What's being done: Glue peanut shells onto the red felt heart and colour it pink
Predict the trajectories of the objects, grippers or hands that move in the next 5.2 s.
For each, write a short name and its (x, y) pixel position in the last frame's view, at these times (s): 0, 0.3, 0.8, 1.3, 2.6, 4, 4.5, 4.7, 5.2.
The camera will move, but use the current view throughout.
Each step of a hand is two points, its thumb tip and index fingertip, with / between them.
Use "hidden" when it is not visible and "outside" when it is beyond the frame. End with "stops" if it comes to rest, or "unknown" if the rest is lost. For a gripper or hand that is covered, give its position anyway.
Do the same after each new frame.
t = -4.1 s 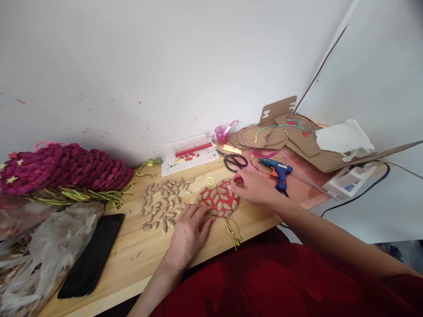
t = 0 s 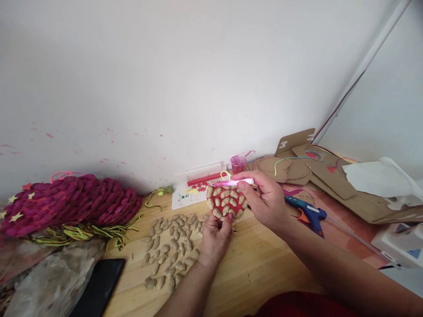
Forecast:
white and pink paintbrush: (235, 182) (237, 181) (233, 187) (237, 185) (237, 189) (240, 189) (243, 185) stops
right hand: (241, 182)/(235, 178) (244, 183)/(238, 178) (241, 189)/(235, 186) (244, 187)/(238, 183) (245, 191)/(238, 187) (246, 192)/(240, 188) (250, 187)/(244, 183) stops

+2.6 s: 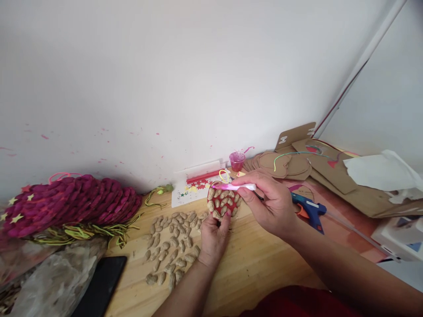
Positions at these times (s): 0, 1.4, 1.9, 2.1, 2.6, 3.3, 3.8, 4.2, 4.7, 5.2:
white and pink paintbrush: (233, 187) (237, 186) (240, 183) (240, 183) (240, 181) (240, 183) (242, 180) (244, 180) stops
right hand: (242, 189)/(234, 185) (243, 189)/(237, 186) (247, 185)/(241, 180) (246, 185)/(240, 180) (246, 182)/(240, 178) (246, 184)/(240, 180) (249, 181)/(243, 177) (251, 182)/(245, 177) (252, 186)/(246, 180) (252, 186)/(248, 180)

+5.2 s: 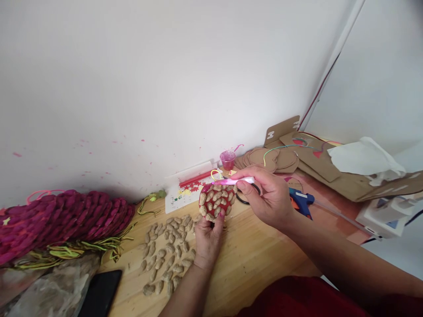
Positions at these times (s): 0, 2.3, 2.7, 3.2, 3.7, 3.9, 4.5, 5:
white and pink paintbrush: (233, 181) (230, 182) (225, 186) (227, 182) (231, 179) (226, 181) (227, 181) (223, 187)
right hand: (239, 184)/(233, 179) (237, 186)/(230, 181) (233, 189)/(225, 186) (235, 183)/(230, 178) (237, 178)/(231, 175) (235, 179)/(229, 176) (234, 181)/(229, 177) (229, 188)/(223, 184)

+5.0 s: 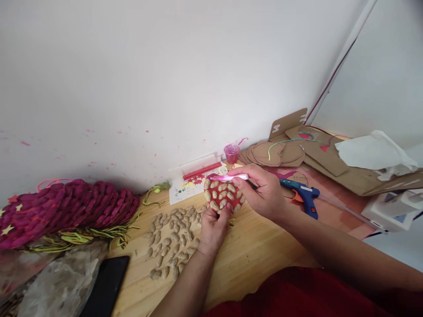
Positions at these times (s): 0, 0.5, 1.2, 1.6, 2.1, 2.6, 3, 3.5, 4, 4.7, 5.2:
left hand: (230, 203)/(234, 202) (230, 204)/(234, 203) (230, 203)/(231, 205) (231, 203)/(230, 210) (231, 203)/(230, 209) (231, 203)/(231, 206) (231, 202)/(230, 209) (231, 203)/(228, 211) (230, 203)/(228, 210) (230, 203)/(228, 214) (229, 202)/(225, 214)
right hand: (235, 179)/(229, 175) (235, 181)/(229, 180) (238, 178)/(232, 176) (240, 175)/(234, 173) (240, 173)/(234, 170) (239, 175)/(233, 172) (237, 176)/(232, 173) (237, 174)/(232, 172) (237, 178)/(230, 175) (232, 187)/(223, 184) (232, 188)/(224, 185)

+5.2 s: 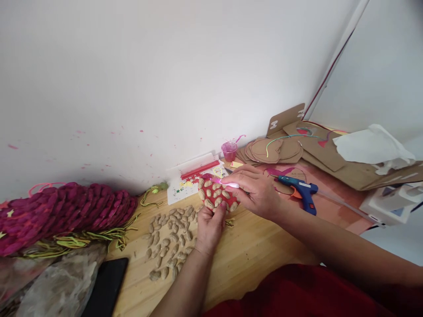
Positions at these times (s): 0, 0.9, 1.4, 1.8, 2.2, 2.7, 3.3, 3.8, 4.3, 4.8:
red felt ornament covered with peanut shells: (219, 192) (224, 194) (227, 195) (229, 195) (231, 197) (231, 198) (232, 199) (232, 199) (229, 196) (217, 189)
white and pink paintbrush: (225, 183) (229, 176) (233, 171) (239, 163) (238, 164) (237, 166) (240, 162) (240, 162) (241, 160) (237, 139)
left hand: (227, 201)/(223, 213) (229, 203)/(225, 211) (227, 205)/(220, 218) (227, 206)/(218, 221) (225, 208)/(217, 222) (225, 208)/(217, 223) (228, 209)/(220, 222) (229, 209)/(222, 220) (227, 206)/(221, 218) (224, 200)/(221, 216)
right hand: (230, 187)/(221, 184) (235, 177)/(228, 175) (239, 168)/(233, 168) (243, 159)/(239, 162) (243, 158)/(239, 161) (243, 158)/(239, 161) (244, 154)/(241, 159) (245, 155)/(241, 159) (245, 153)/(241, 156) (234, 136)/(236, 140)

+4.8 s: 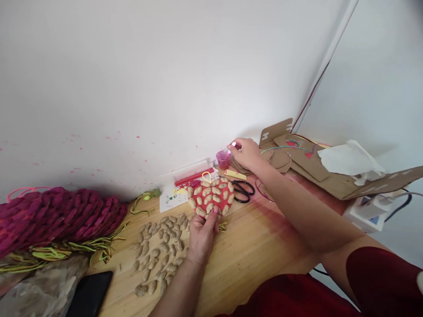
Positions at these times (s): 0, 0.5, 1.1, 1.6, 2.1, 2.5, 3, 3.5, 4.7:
white and pink paintbrush: (231, 148) (225, 154) (229, 149) (233, 171) (227, 179) (224, 180) (225, 190) (227, 186) (234, 179)
left hand: (218, 207)/(214, 224) (218, 207)/(216, 227) (218, 207)/(215, 223) (220, 209)/(218, 220) (220, 209)/(223, 206) stops
right hand: (229, 145)/(230, 149) (222, 153)/(224, 154) (227, 146)/(228, 148) (233, 164)/(237, 165) (229, 178)/(228, 177) (226, 181)/(224, 179) (224, 194)/(222, 192) (226, 188)/(223, 187) (237, 178)/(234, 178)

